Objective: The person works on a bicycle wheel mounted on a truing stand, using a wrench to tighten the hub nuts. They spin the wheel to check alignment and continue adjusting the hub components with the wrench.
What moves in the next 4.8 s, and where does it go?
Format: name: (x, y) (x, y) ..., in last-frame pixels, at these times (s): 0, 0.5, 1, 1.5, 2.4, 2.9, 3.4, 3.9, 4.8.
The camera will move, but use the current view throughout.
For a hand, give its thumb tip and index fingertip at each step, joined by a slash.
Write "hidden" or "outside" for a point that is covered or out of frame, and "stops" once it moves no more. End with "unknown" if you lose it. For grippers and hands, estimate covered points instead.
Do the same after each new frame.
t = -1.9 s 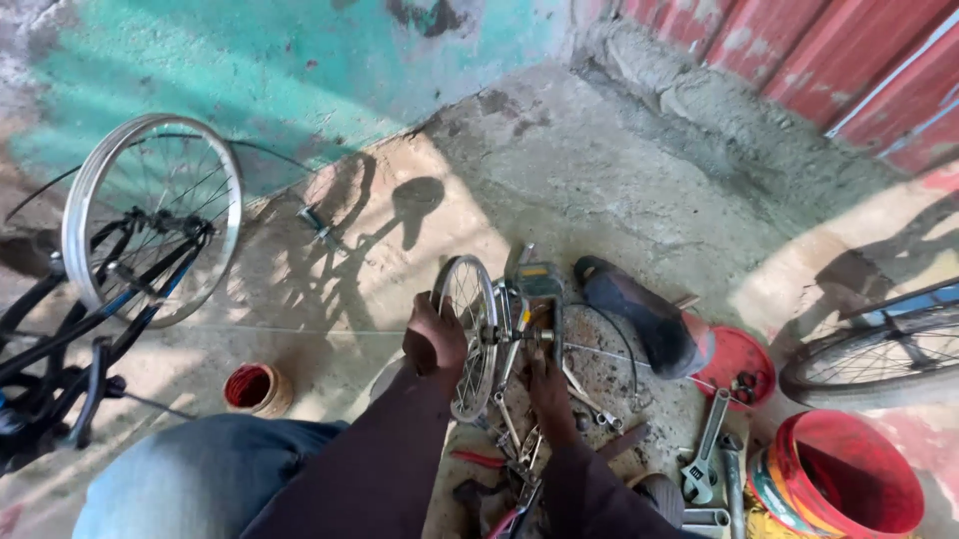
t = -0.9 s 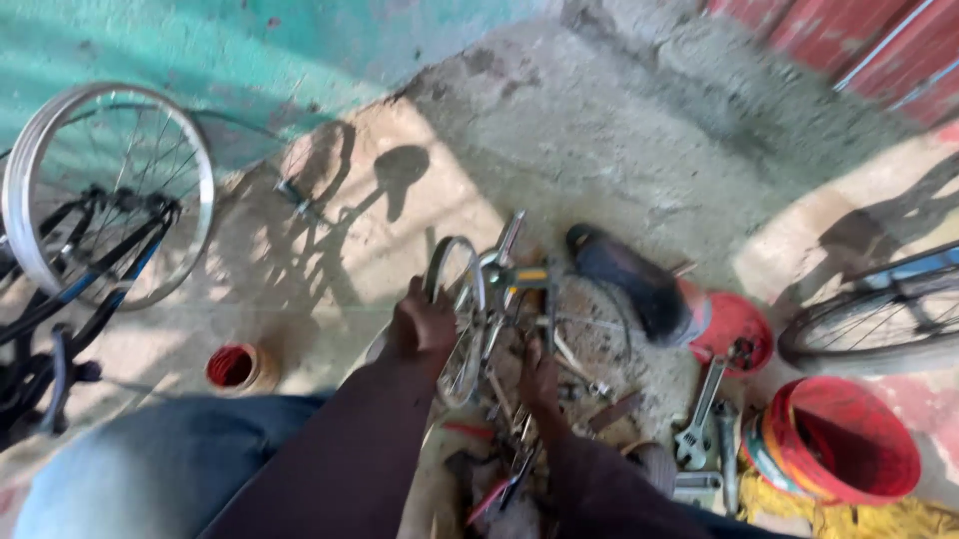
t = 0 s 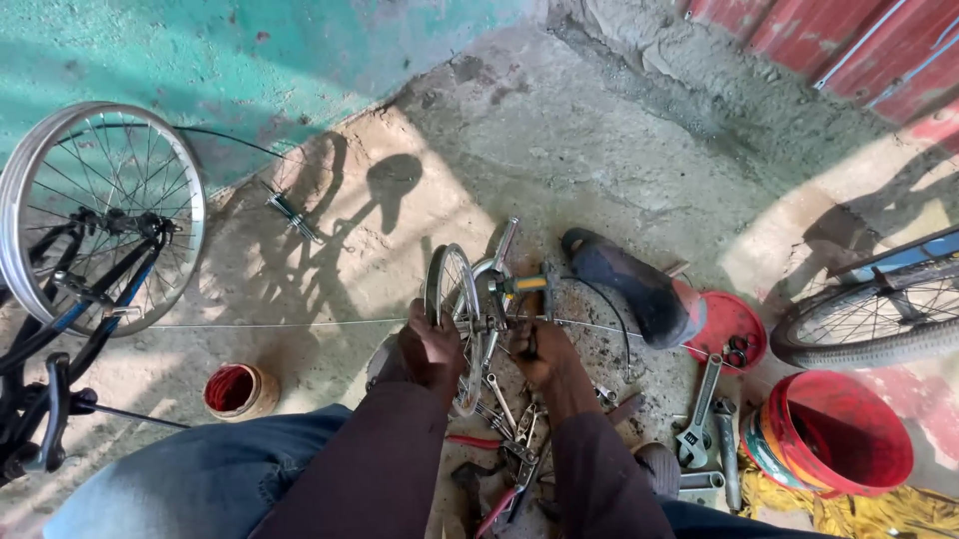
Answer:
small spoked wheel with crank and pedal: (457, 326) (451, 319) (449, 318) (448, 315) (446, 316) (447, 313) (447, 315) (441, 317) (442, 306)
small steel wrench: (530, 341) (524, 321) (523, 305) (522, 301) (526, 311) (528, 316) (527, 317) (498, 330) (515, 296)
left hand: (441, 308)/(422, 305) (429, 301)/(422, 291) (425, 264)/(411, 261) (426, 264)/(414, 264) (429, 289)/(417, 279) (423, 302)/(427, 285) (424, 286)/(416, 283) (420, 269)/(416, 286) (418, 225)/(409, 248)
right hand: (536, 317)/(532, 322) (515, 333)/(512, 348) (504, 307)/(505, 296) (512, 309)/(512, 300) (528, 248)/(502, 271) (548, 305)/(513, 332) (520, 330)/(524, 330) (489, 348)/(495, 348) (500, 283)/(495, 273)

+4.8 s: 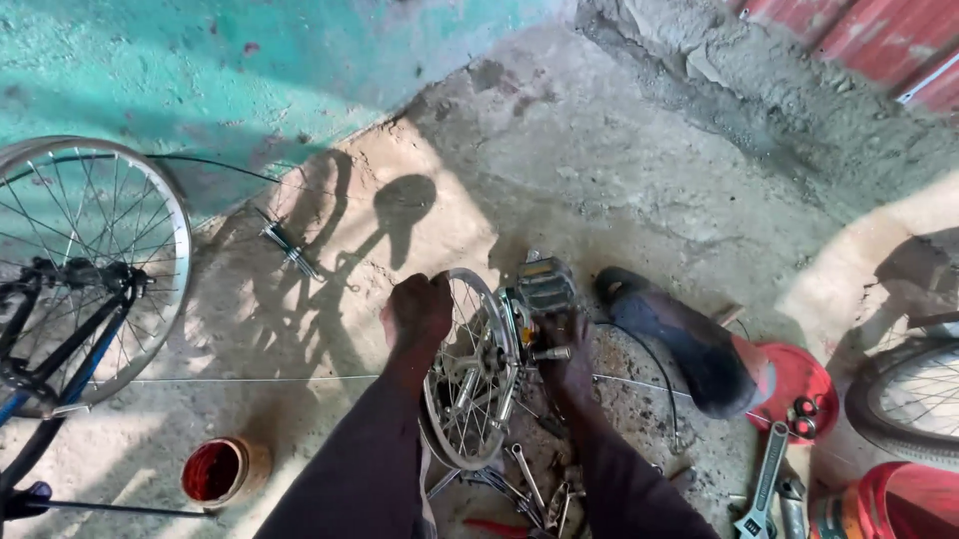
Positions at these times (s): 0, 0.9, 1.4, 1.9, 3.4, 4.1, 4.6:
small spoked wheel with crank and pedal: (469, 368) (473, 381) (472, 388) (468, 386) (472, 381) (469, 389) (467, 393)
small steel wrench: (553, 353) (546, 369) (555, 383) (547, 382) hidden hidden hidden
left hand: (441, 275)/(431, 298) (451, 315)/(434, 330) (449, 327)/(435, 350) (450, 324)/(423, 348) (419, 384)/(440, 308) (454, 337)/(440, 347) (454, 330)/(443, 353)
right hand: (535, 339)/(529, 326) (541, 370)/(535, 385) (533, 393)/(545, 383) (529, 409)/(534, 409) (530, 383)/(541, 365) (536, 379)/(544, 358) (540, 377)/(542, 361)

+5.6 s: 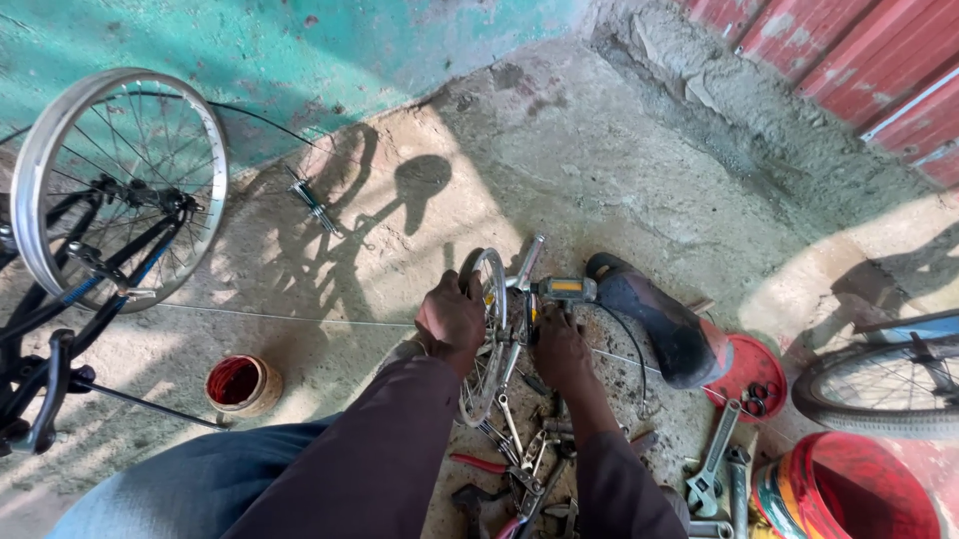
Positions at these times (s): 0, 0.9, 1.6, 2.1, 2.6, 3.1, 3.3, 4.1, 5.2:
left hand: (481, 302)/(470, 292) (477, 278)/(455, 296) stops
right hand: (536, 347)/(543, 328) (536, 348)/(545, 331) (535, 341)/(542, 332) (540, 344)/(546, 330) (538, 335)/(544, 326) (535, 346)/(540, 331) (537, 346)/(542, 330) (544, 336)/(555, 323) (608, 292)/(588, 308)

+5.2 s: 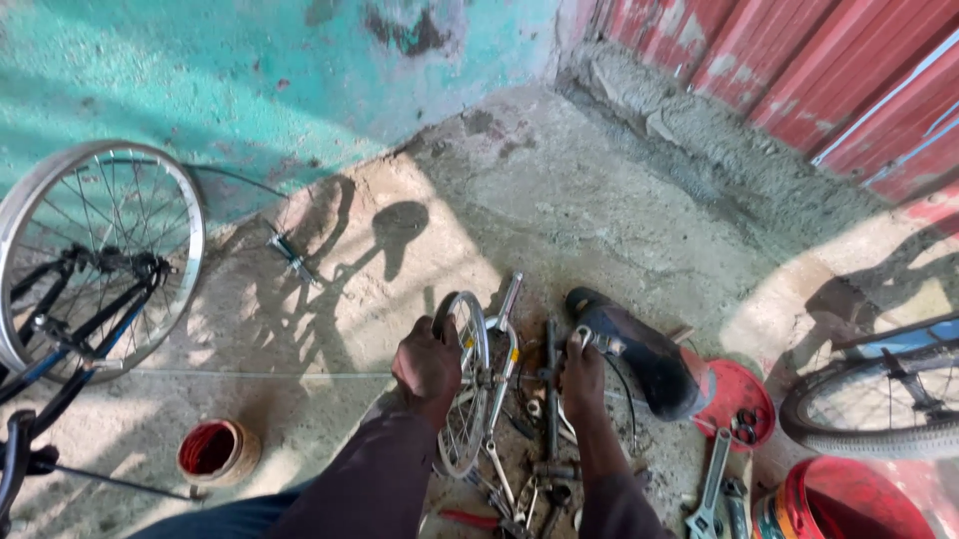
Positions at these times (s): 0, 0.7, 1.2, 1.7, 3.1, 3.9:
small spoked wheel with crank and pedal: (463, 382) (472, 393) (476, 394) (477, 407) (567, 372) (565, 374)
small steel wrench: (580, 341) (556, 404) (536, 424) hidden hidden hidden
left hand: (451, 319)/(440, 336) (455, 353)/(440, 358) (455, 374)/(438, 365) (460, 396)/(439, 369) (515, 384)/(520, 346) (519, 388)/(514, 354)
right hand: (581, 330)/(564, 347) (551, 409)/(554, 405) (535, 443)/(530, 441) (523, 459)/(512, 459) (654, 393)/(657, 379) (630, 402)/(629, 418)

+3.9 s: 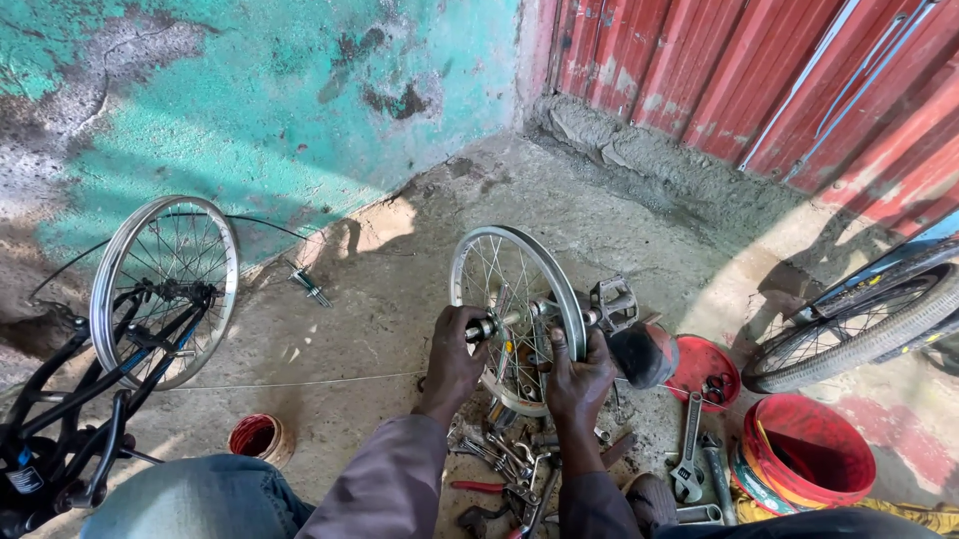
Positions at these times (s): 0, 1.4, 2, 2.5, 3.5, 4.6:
small spoked wheel with crank and pedal: (517, 320) (449, 338) (469, 349) (452, 367) (444, 372) (461, 376)
left hand: (488, 340)/(482, 314) (448, 352)/(435, 336) (466, 382)/(462, 363) (433, 350)/(432, 334) (436, 338)/(414, 346) (456, 334)/(438, 337)
right hand: (558, 327)/(562, 344) (522, 362)/(539, 365) (526, 415)/(519, 430) (510, 432)/(510, 452) (511, 440)/(500, 454) (484, 404)/(492, 396)

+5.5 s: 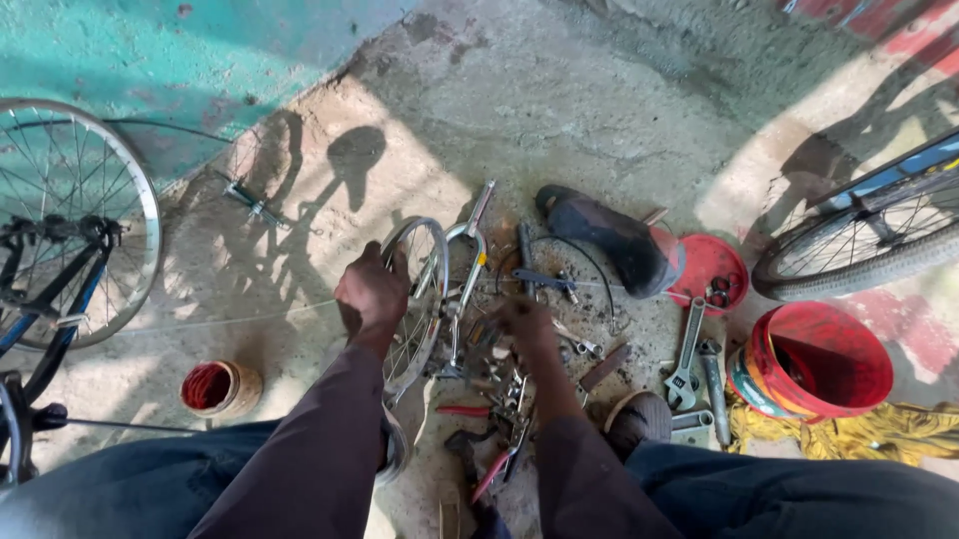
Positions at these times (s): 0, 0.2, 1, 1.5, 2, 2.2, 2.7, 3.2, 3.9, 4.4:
small spoked wheel with crank and pedal: (412, 310) (415, 298) (419, 293) (411, 294) (410, 289) (405, 292) (405, 290) (407, 292) (406, 290) (412, 299)
left hand: (402, 249)/(382, 263) (403, 242)/(386, 260) (411, 244)/(385, 249) (397, 239)/(379, 248) (394, 233)/(378, 245) (387, 231)/(377, 244) (381, 231)/(372, 245) (384, 233)/(375, 246) (378, 232)/(369, 250) (403, 231)/(388, 246)
right hand: (507, 312)/(508, 309) (591, 319)/(585, 322) (519, 332)/(517, 320) (533, 328)/(533, 324) (475, 297)/(480, 287) (479, 297)/(477, 307) (475, 305)/(477, 316) (465, 298)/(468, 316) (463, 291)/(462, 330) (530, 308)/(525, 331)

